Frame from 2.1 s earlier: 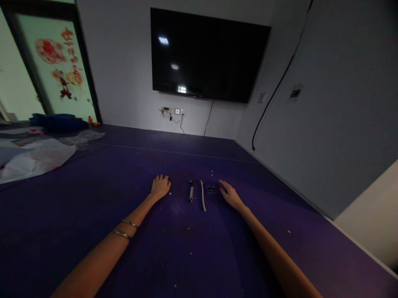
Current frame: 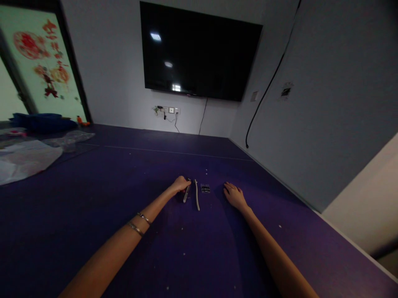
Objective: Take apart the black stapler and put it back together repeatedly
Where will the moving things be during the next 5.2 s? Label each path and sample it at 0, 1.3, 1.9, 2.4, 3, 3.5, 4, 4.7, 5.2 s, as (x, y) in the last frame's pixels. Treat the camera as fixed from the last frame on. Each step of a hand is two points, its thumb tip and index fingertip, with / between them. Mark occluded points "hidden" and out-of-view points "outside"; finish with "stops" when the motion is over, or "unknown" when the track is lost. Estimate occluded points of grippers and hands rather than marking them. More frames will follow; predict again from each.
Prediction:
black and silver razor-like handle: (187, 191) (172, 198) (172, 200) (180, 181) (190, 179) (190, 178) (192, 180) (188, 181) (189, 182)
white toothbrush: (197, 195) (197, 195) (197, 195) (197, 195) (197, 195) (197, 195) (199, 195) (208, 178) (210, 178)
left hand: (191, 182)/(188, 188) (177, 187)/(176, 196) (177, 189)/(176, 197) (184, 175)/(187, 176) (195, 178)/(192, 176) (195, 176)/(192, 174) (198, 181)/(194, 178) (194, 186)/(190, 182) (196, 186)/(191, 183)
right hand: (225, 190)/(223, 185) (225, 190)/(224, 185) (225, 190)/(224, 185) (225, 190)/(224, 185) (225, 189)/(224, 185) (203, 190)/(206, 196) (199, 192)/(201, 198) (215, 181)/(211, 179) (216, 182)/(211, 178)

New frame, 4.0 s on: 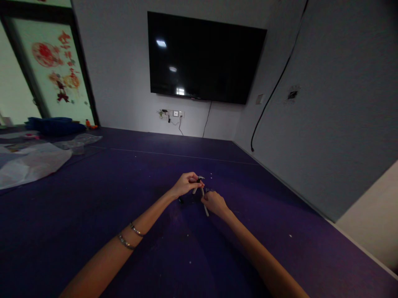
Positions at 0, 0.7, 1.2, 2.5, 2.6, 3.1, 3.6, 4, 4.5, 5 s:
white toothbrush: (204, 200) (215, 183) (216, 183) (217, 183) (219, 183) (218, 186) (220, 188) (222, 189) (222, 186) (222, 184)
left hand: (203, 186)/(199, 182) (199, 191)/(195, 186) (201, 191)/(197, 187) stops
right hand: (204, 197)/(206, 203) (222, 187)/(217, 184) (222, 188)/(217, 183) (224, 189)/(217, 185) (225, 188)/(218, 184) (226, 190)/(218, 186) (226, 192)/(219, 187) (229, 194)/(222, 189) (229, 191)/(222, 186) (228, 189)/(222, 184)

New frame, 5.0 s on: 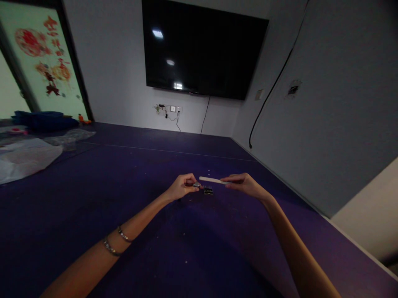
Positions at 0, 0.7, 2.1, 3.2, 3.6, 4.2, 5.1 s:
white toothbrush: (221, 182) (219, 185) (216, 184) (212, 175) (210, 190) (210, 197) (212, 194)
left hand: (201, 191)/(196, 186) (201, 193)/(197, 188) (202, 193)/(196, 187) (197, 181)/(195, 180) (194, 178)/(196, 181) (195, 180)/(196, 183) (199, 183)/(199, 185)
right hand: (227, 187)/(220, 182) (225, 190)/(218, 185) (223, 188)/(215, 184) (213, 182)/(209, 174) (211, 197)/(209, 186) (212, 205)/(209, 191) (211, 203)/(209, 189)

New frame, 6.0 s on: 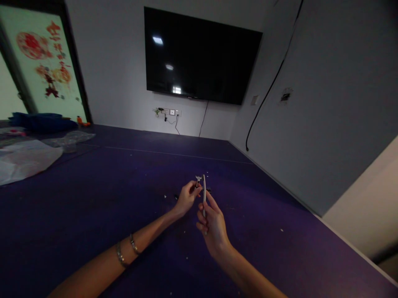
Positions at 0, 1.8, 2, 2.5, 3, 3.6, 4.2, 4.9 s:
white toothbrush: (205, 197) (213, 188) (212, 188) (213, 190) (214, 185) (216, 179) (210, 183) (213, 182)
left hand: (202, 187)/(201, 188) (199, 183)/(201, 196) (200, 185)/(200, 197) (198, 184)/(198, 196) (197, 181)/(198, 193) (196, 183)/(199, 184) (196, 185)/(200, 186) (197, 186)/(201, 189)
right hand: (204, 203)/(204, 192) (216, 184)/(217, 198) stops

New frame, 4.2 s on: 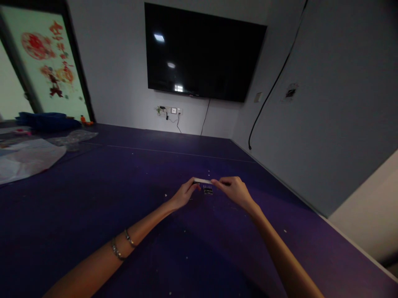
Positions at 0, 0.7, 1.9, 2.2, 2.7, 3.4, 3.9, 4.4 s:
black and silver razor-like handle: (193, 185) (196, 185) (193, 182) (194, 181) (192, 181) (192, 181) (188, 178) (190, 185)
white toothbrush: (211, 182) (214, 181) (199, 194) (200, 191) (198, 192) (197, 196) (201, 191) (205, 173)
left hand: (197, 184)/(201, 186) (198, 185)/(202, 188) (200, 183)/(198, 188) stops
right hand: (213, 181)/(220, 192) (216, 182)/(225, 193) (200, 194)/(198, 202) (200, 193)/(198, 202) (200, 194)/(198, 202) (200, 197)/(198, 204) (202, 194)/(199, 198) (206, 172)/(206, 179)

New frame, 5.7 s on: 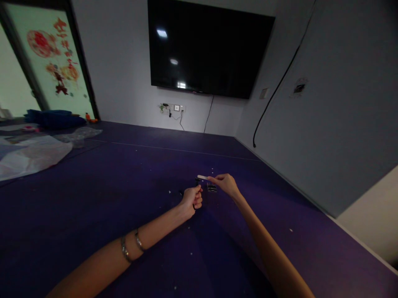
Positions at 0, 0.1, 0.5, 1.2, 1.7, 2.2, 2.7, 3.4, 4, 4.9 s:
black and silver razor-like handle: (197, 187) (196, 187) (197, 187) (196, 178) (196, 182) (198, 183) (198, 181) (191, 173) (193, 173) (194, 177)
white toothbrush: (210, 179) (210, 179) (210, 179) (215, 172) (213, 174) (218, 176) (220, 177) (213, 194) (208, 202) (207, 203)
left hand: (200, 185)/(201, 190) (199, 186)/(201, 191) (199, 185)/(201, 190) (201, 178)/(201, 184) (201, 179)/(204, 181) (202, 179)/(204, 182) (201, 178)/(203, 182) (196, 170)/(197, 174) (197, 171)/(198, 176) (198, 175)/(199, 179)
right hand: (210, 178)/(214, 186) (210, 178)/(214, 185) (211, 178)/(216, 186) (216, 171)/(217, 180) (216, 174)/(211, 173) (220, 174)/(216, 173) (222, 175)/(218, 176) (211, 185)/(214, 192) (206, 195)/(207, 195) (214, 186)/(211, 185)

